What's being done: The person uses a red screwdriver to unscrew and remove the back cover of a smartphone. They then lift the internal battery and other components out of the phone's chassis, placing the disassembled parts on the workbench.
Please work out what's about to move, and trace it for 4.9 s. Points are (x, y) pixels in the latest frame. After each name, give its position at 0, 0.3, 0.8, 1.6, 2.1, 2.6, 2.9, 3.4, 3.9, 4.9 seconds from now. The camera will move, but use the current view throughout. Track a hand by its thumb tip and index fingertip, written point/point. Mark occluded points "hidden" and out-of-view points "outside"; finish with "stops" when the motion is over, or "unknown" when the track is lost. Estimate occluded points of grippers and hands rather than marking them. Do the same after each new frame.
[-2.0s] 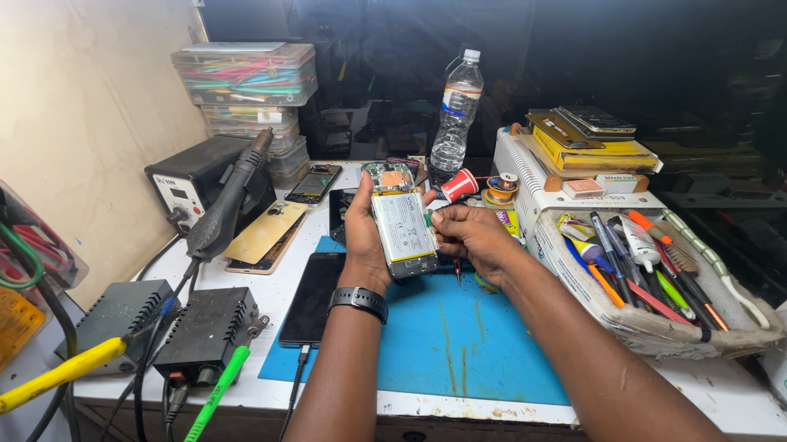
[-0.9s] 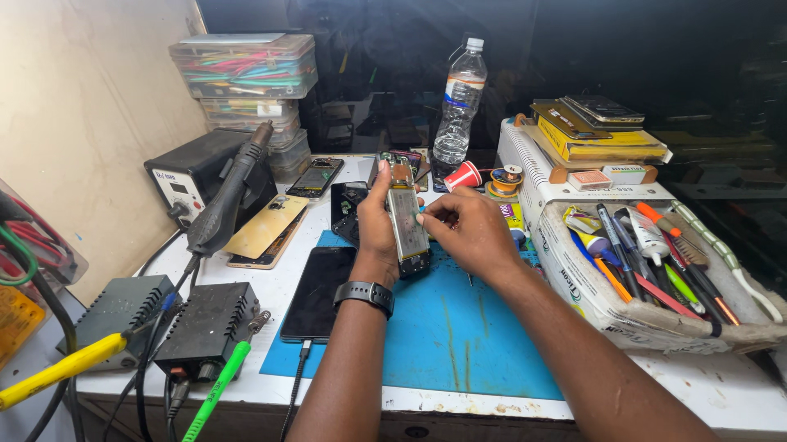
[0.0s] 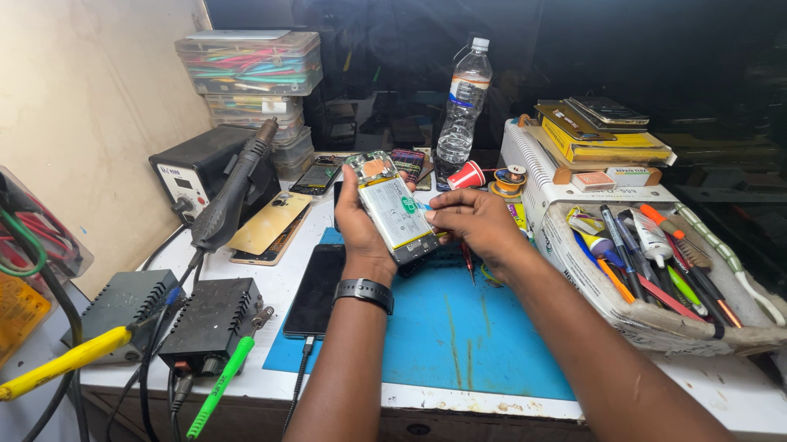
opened smartphone chassis: (392, 207) (392, 208) (399, 209) (407, 215) (408, 218) (417, 204) (436, 190) (424, 219) (432, 231) (439, 226)
silver phone battery with yellow edges: (395, 212) (394, 213) (401, 215) (409, 221) (411, 226) (415, 202) (419, 208) (424, 218) (427, 219) (439, 221)
left hand: (339, 169)/(390, 164) (338, 170)/(392, 164) (355, 166)/(401, 163) (372, 162)/(415, 172) (383, 166)/(422, 179) (347, 170)/(428, 170) (413, 161)/(420, 164) (404, 160)/(455, 187) (408, 166)/(439, 192) (438, 176)/(467, 219)
right hand: (433, 214)/(433, 207) (433, 215)/(436, 210) (414, 227)/(432, 214) (443, 217)/(416, 201) (426, 235)/(425, 222) (455, 186)/(459, 181) (448, 184)/(449, 184) (425, 200)/(421, 188) (435, 201)/(430, 192) (430, 218)/(442, 242)

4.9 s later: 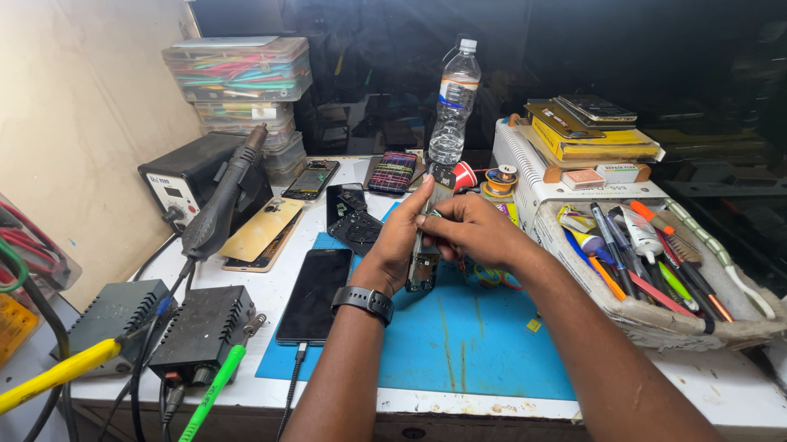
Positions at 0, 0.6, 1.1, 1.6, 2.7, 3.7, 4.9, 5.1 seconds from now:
opened smartphone chassis: (428, 230) (434, 241) (438, 238) (415, 216) (328, 208) (372, 190) (440, 235) (430, 231)
silver phone battery with yellow edges: (428, 225) (433, 226) (437, 227) (453, 190) (432, 212) (389, 245) hidden hidden
orange flex cable: hidden hidden hidden (427, 227) hidden (361, 178) (434, 248) (424, 244)
left hand: (425, 179)/(456, 222) (420, 181)/(452, 220) (422, 182)/(447, 227) (377, 168)/(425, 169) (304, 202)/(321, 185) (348, 191)/(349, 187) (432, 212)/(424, 198) (418, 212)/(398, 184)
right hand: (419, 222)/(432, 245) (422, 217)/(421, 223) (421, 220)/(424, 237) (467, 167)/(475, 201) (446, 193)/(439, 204) (419, 243)/(416, 217) (452, 189)/(451, 178) (454, 184)/(463, 172)

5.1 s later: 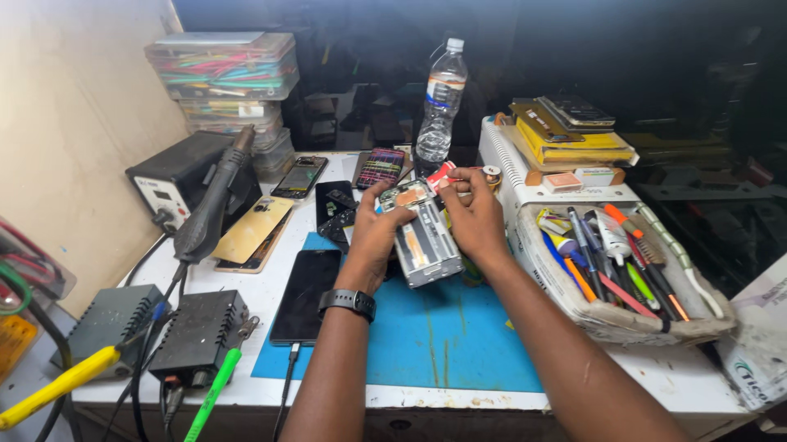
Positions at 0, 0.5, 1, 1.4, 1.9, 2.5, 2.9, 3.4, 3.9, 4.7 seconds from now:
opened smartphone chassis: (421, 233) (396, 233) (394, 236) (402, 257) (404, 275) (402, 281) (404, 282) (405, 282) (414, 283) (440, 305)
blue pen-shaped tool: (555, 250) (555, 250) (555, 250) (555, 250) (551, 243) (590, 231) (603, 253) stops
orange flex cable: (414, 246) (388, 244) (386, 246) (394, 269) (396, 287) (393, 292) (395, 292) (396, 290) (409, 294) (437, 317)
left hand: (409, 215)/(390, 187) (384, 199)/(371, 185) (376, 195)/(364, 183) (390, 211)/(382, 205) (398, 219)/(395, 220) (397, 218)/(391, 221) (399, 219)/(391, 222) (395, 214)/(387, 218) (393, 217)/(391, 223) (411, 250)/(405, 249)
right hand: (444, 188)/(452, 176) (438, 186)/(442, 172) (628, 214)/(627, 205) (586, 270)/(591, 260) (571, 273)/(578, 267) (602, 225)/(611, 222) (499, 272)/(496, 258) (468, 274)/(475, 273) (473, 296)/(474, 291) (487, 292)/(488, 288)

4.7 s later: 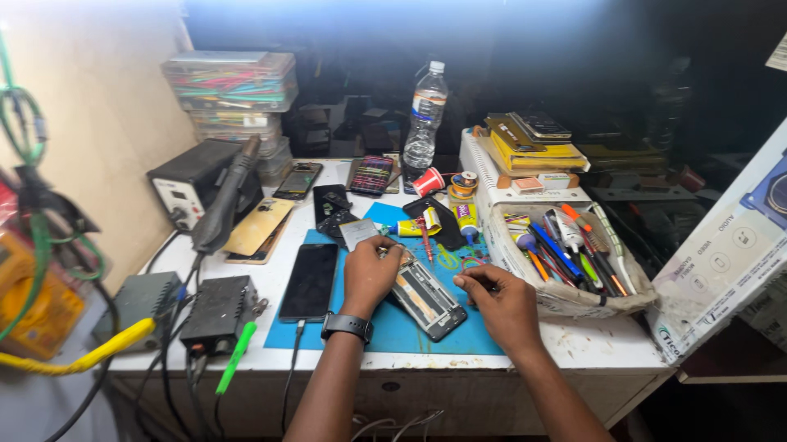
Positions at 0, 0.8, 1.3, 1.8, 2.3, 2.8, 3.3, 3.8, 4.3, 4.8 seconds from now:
right hand: (460, 280)/(462, 278) (408, 283)/(406, 272) (406, 283)/(404, 272) (406, 286)/(404, 274) (412, 292)/(410, 280) (420, 301)/(421, 289) (435, 314)/(434, 303) (441, 322)/(440, 310) (433, 297)/(432, 281) (404, 287)/(403, 274)

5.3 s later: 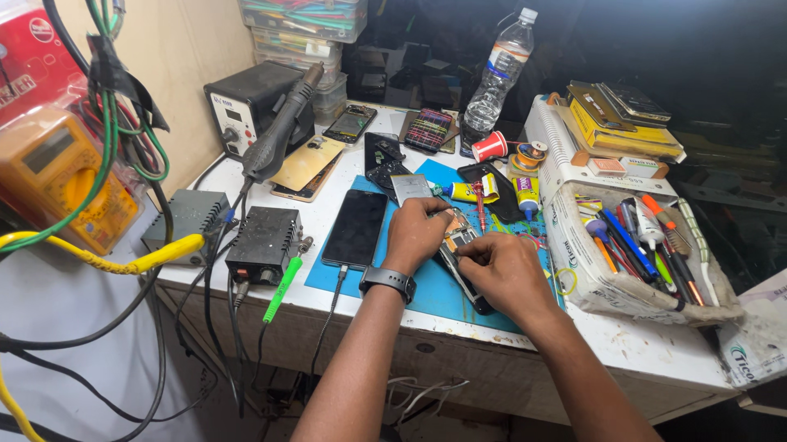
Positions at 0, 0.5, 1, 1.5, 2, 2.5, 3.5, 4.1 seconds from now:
right hand: (465, 262)/(463, 250) (478, 286)/(479, 274) (491, 301)/(489, 289) (494, 290)/(491, 282) (497, 287)/(490, 275) (505, 290)/(482, 280) (487, 270)/(476, 255) (486, 229)/(486, 219)

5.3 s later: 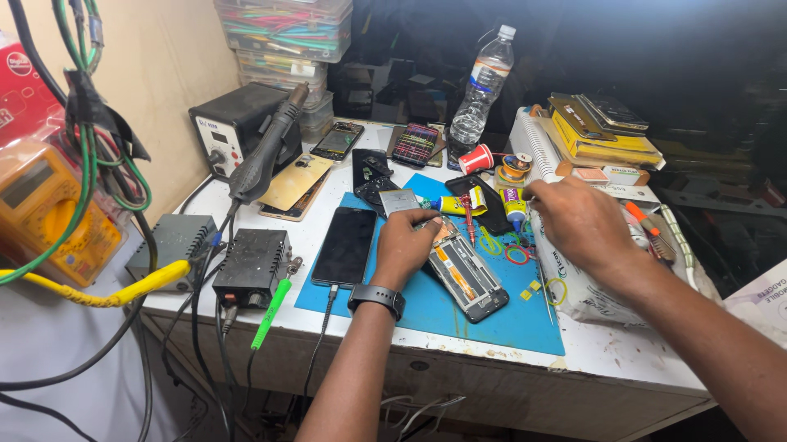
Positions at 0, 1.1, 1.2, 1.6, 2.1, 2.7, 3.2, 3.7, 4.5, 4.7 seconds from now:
opened smartphone chassis: (462, 269) (461, 267) (463, 269) (462, 271) (442, 178) (462, 165) (471, 177) (469, 175) (446, 174) (443, 174)
orange flex cable: (459, 279) (457, 276) (459, 279) (458, 279) (443, 185) (474, 167) (481, 181) (482, 180) (502, 174) (504, 175)
left hand: (439, 219)/(436, 214) (438, 218)/(434, 215) (438, 218)/(435, 214) (437, 218)/(432, 215) (400, 180)/(401, 175) (441, 175)/(436, 163) (453, 186)/(453, 169) (456, 189)/(456, 171) (426, 182)/(422, 168) (422, 181)/(416, 167)
right hand: (538, 203)/(530, 196) (562, 179)/(555, 171) (529, 186)/(537, 182) (459, 195)/(457, 187) (539, 160)/(539, 155) (477, 192)/(477, 183) (469, 202)/(471, 196) (468, 205)/(471, 199) (512, 184)/(517, 187) (519, 181)/(525, 181)

